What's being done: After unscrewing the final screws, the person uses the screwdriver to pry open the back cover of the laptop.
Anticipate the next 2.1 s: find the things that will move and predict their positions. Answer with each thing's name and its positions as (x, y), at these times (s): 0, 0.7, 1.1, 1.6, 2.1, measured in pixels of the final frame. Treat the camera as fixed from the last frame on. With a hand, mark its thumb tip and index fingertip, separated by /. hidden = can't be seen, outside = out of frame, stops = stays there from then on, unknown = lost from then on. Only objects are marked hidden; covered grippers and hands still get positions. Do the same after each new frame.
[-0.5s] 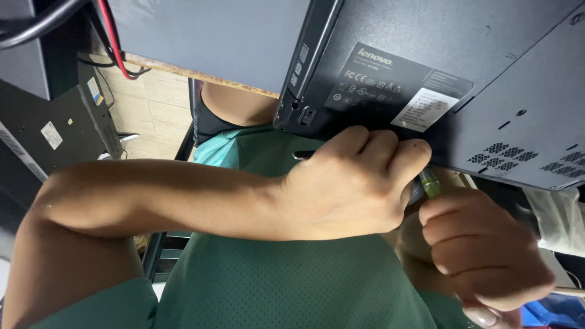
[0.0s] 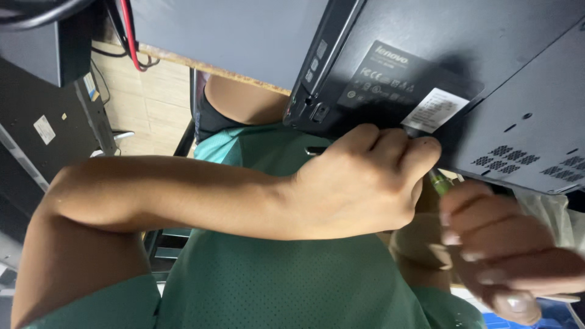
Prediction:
green-handled screwdriver: (441, 185) (449, 179) (434, 176) (448, 186) (439, 183)
left hand: (392, 166)/(382, 183) (398, 161)/(387, 176) (386, 169)/(381, 185) (403, 162)/(389, 172) (433, 181)/(393, 178)
right hand: (525, 301)/(487, 274) (556, 289)/(497, 268) (523, 299)/(484, 272) (568, 297)/(501, 280) (507, 304)/(455, 274)

